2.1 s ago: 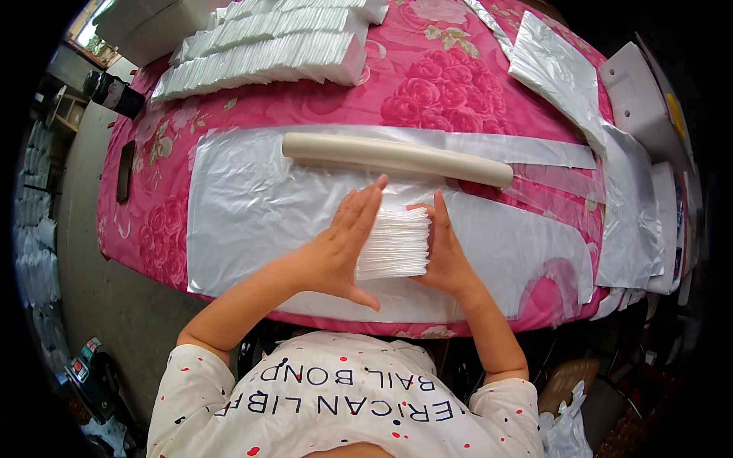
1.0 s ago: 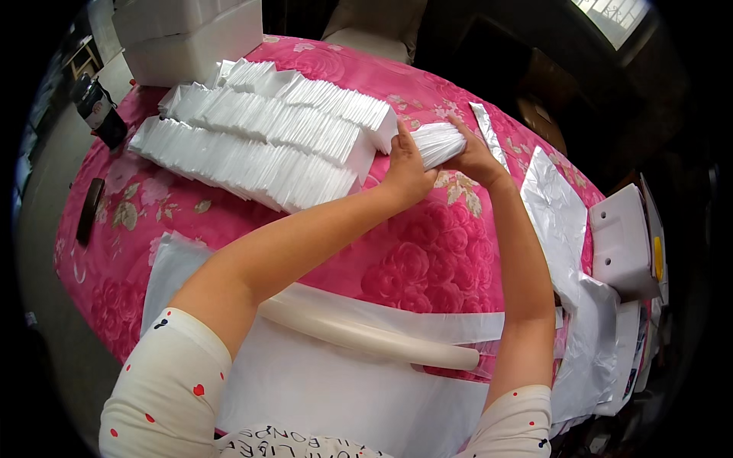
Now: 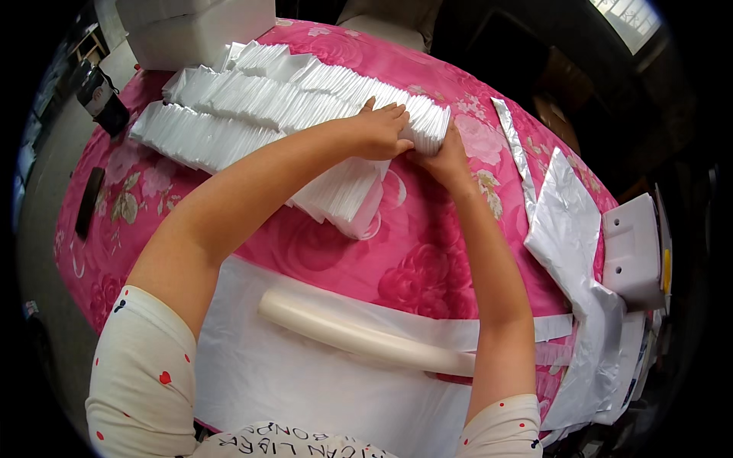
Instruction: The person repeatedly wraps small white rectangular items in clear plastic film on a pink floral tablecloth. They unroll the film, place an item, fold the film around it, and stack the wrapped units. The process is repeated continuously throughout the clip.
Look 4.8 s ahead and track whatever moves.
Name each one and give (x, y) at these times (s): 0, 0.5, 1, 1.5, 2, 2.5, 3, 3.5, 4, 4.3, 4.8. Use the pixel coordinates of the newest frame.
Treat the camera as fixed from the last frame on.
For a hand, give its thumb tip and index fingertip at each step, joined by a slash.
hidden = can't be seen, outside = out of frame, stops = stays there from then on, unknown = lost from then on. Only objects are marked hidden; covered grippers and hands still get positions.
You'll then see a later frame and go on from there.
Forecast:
cream plastic tube: (369, 340) (369, 340) (369, 340) (375, 343) (439, 305) (446, 188) (450, 187) (444, 208) (422, 389) (369, 426) (392, 434)
thin white plastic apron: (332, 384) (332, 384) (332, 384) (332, 384) (332, 384) (332, 384) (332, 384) (332, 384) (332, 384) (332, 384) (347, 354)
left hand: (409, 145)/(405, 112) (414, 144)/(409, 103) (319, 312)/(334, 249) (316, 396)/(323, 357) (296, 394)/(296, 357) (296, 394)/(296, 359) (298, 395)/(298, 361) (296, 394)/(297, 361) (306, 408)/(314, 381) (358, 441)/(374, 407) (389, 449)/(406, 419)
right hand: (409, 155)/(436, 112) (415, 156)/(439, 117) (427, 296)/(444, 249) (425, 371)/(438, 336) (449, 356)/(467, 324) (446, 189)/(462, 178) (448, 193)/(468, 180) (443, 209)/(461, 197) (417, 405)/(436, 375) (371, 442)/(387, 419) (523, 406)/(533, 395)

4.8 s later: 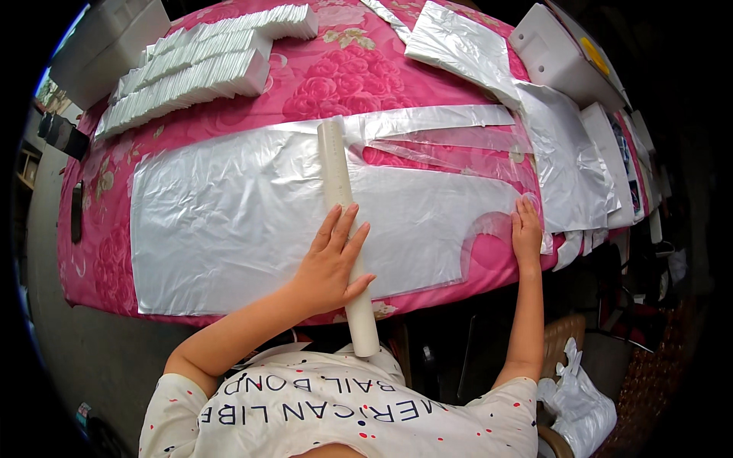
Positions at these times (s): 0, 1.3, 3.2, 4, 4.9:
thin white plastic apron: (304, 212) (280, 212) (290, 203) (256, 195) (264, 222)
left hand: (370, 277)/(364, 227) (254, 299)/(275, 266) (337, 247)/(333, 205) (341, 242)/(336, 204) (231, 241)/(222, 211)
right hand: (511, 213)/(515, 199) (355, 328)/(370, 319) (521, 90)/(512, 77) (189, 245)/(172, 213) (420, 131)/(422, 121)

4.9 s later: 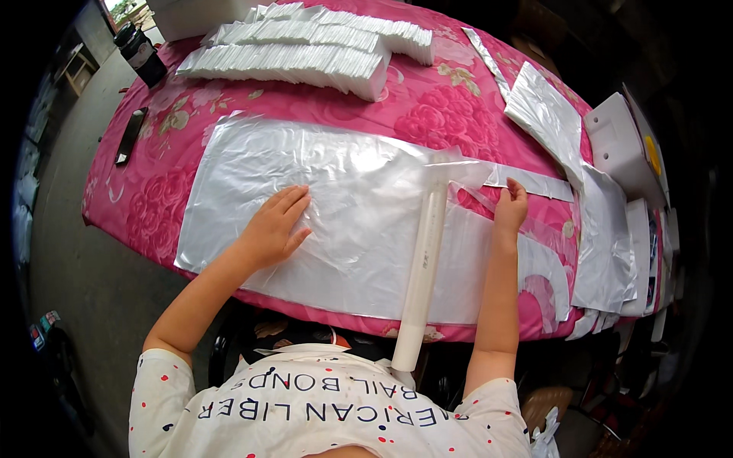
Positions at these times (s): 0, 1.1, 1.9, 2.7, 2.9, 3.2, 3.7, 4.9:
cream plastic tube: (424, 266) (424, 266) (333, 235) (214, 204) (221, 208) (273, 202) (325, 214) (320, 269)
thin white plastic apron: (349, 223) (344, 205) (324, 225) (214, 185) (219, 194) (268, 190) (323, 202) (335, 250)
left hand: (306, 230)/(306, 198) (411, 168)/(422, 168) (243, 188)/(266, 184) (228, 301)/(208, 265) (208, 317)/(248, 278) (257, 315)/(287, 289) (295, 327)/(311, 293) (279, 320)/(285, 318)
right hand: (498, 186)/(501, 177) (563, 231)/(572, 233) (282, 310)/(263, 282) (205, 186)/(231, 149) (211, 161)/(216, 151) (255, 165)/(272, 147) (324, 164)/(330, 155) (416, 156)/(412, 156)

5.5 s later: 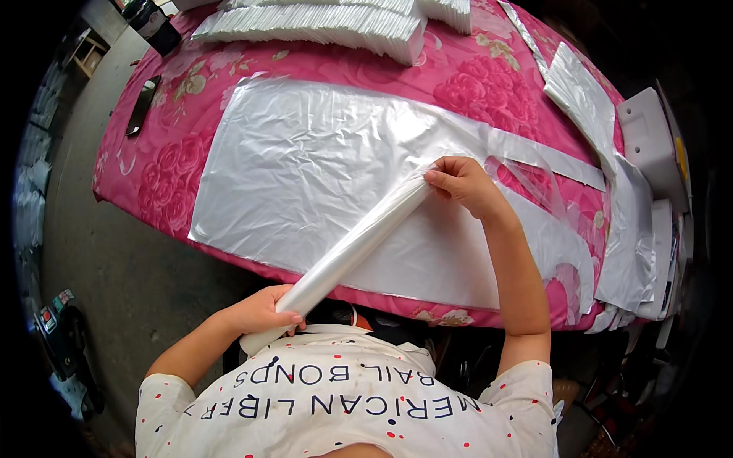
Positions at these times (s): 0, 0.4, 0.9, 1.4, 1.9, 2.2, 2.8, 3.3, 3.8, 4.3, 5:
cream plastic tube: (341, 259) (309, 291) (386, 238) (402, 213) (429, 158) (455, 143) (420, 130) stops
thin white plastic apron: (366, 234) (456, 196) (414, 191) (408, 186) (393, 208) (395, 203) (394, 209) (392, 222) (398, 192) (404, 190) (405, 216)
left hand: (301, 321)/(312, 303) (258, 340)/(273, 324) (335, 253)/(356, 218) (375, 322)/(393, 263) (386, 325)/(399, 275) (366, 317)/(396, 276) (364, 306)/(392, 287) (360, 295)/(387, 269) (376, 220)/(373, 187) (390, 261)/(395, 208) (380, 261)/(388, 242)
right hand: (425, 172)/(429, 180) (518, 141)/(515, 148) (468, 128)/(466, 133) (462, 121)/(466, 110) (449, 178)/(445, 148) (472, 173)/(472, 141) (439, 146)/(429, 116) (407, 264)/(390, 239) (411, 220)/(410, 220) (412, 219)/(424, 190) (420, 231)/(412, 215)

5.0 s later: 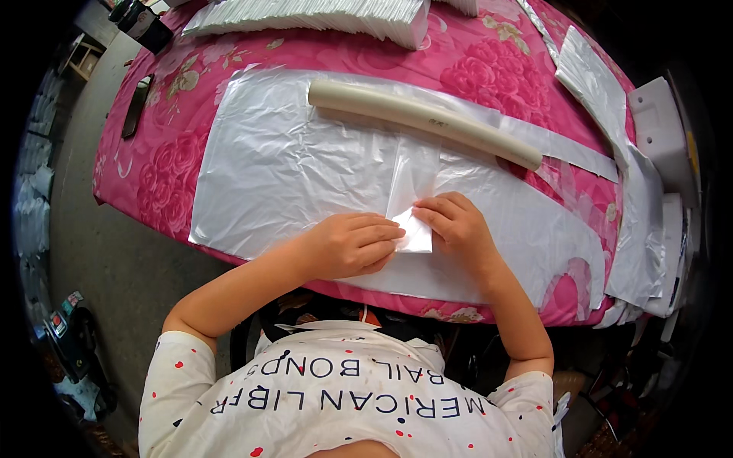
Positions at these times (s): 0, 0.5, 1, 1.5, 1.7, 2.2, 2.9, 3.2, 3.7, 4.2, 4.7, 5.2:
cream plastic tube: (427, 119) (427, 119) (427, 119) (427, 119) (427, 119) (427, 119) (427, 119) (427, 119) (427, 119) (427, 119) (449, 202) (469, 238)
thin white plastic apron: (412, 210) (408, 224) (406, 236) (411, 195) (410, 194) (422, 198) (388, 195) (390, 172) (392, 131) (469, 60) stops
thin white plastic apron: (349, 177) (349, 177) (349, 177) (349, 177) (349, 177) (349, 177) (349, 177) (349, 177) (349, 177) (349, 177) (349, 177) (438, 198)
left hand: (386, 257)/(394, 238) (379, 244)/(400, 232) (381, 245)/(398, 234) (391, 212)/(382, 173) (394, 205)/(374, 157) (431, 235)/(420, 168) (329, 278)/(350, 278) (301, 289)/(310, 284) (305, 270)/(312, 239) (330, 276)/(337, 246) (444, 265)/(453, 207) (467, 303)/(482, 254)
right hand: (428, 225)/(419, 208) (426, 240)/(421, 228) (423, 253)/(420, 243) (428, 207)/(429, 216) (426, 202)/(429, 217) (427, 203)/(429, 217) (369, 198)/(375, 157) (283, 290)/(273, 256) (422, 138)/(424, 134) (481, 112)/(487, 99) (459, 291)/(475, 252) (589, 260)/(596, 252)

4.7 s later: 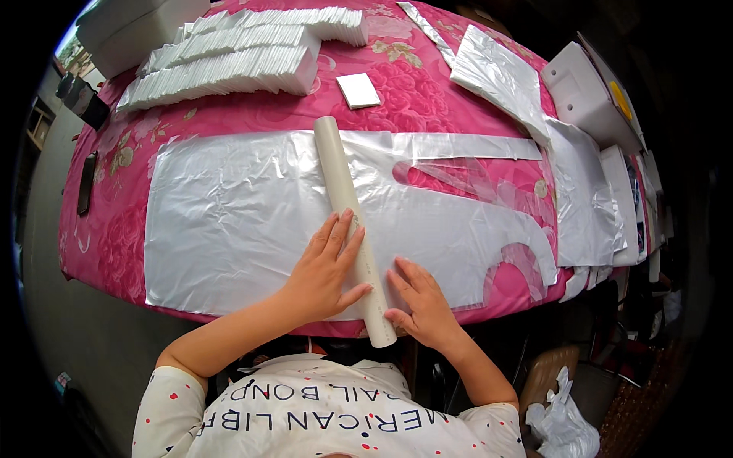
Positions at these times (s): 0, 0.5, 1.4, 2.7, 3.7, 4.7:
cream plastic tube: (354, 229) (383, 256) stops
thin white plastic apron: (304, 218) (336, 224) (349, 229) (349, 235) (326, 217) (312, 217)
left hand: (365, 286)/(359, 232) (400, 316)/(402, 268) (406, 314)/(410, 270) (320, 260)/(307, 264) (361, 267)/(368, 229) (366, 271)/(369, 231)
right hand: (391, 307)/(397, 268) (531, 243)/(537, 232) (542, 246)/(546, 249) (566, 258)/(567, 252) (377, 346)/(383, 342) (532, 104)/(517, 81)

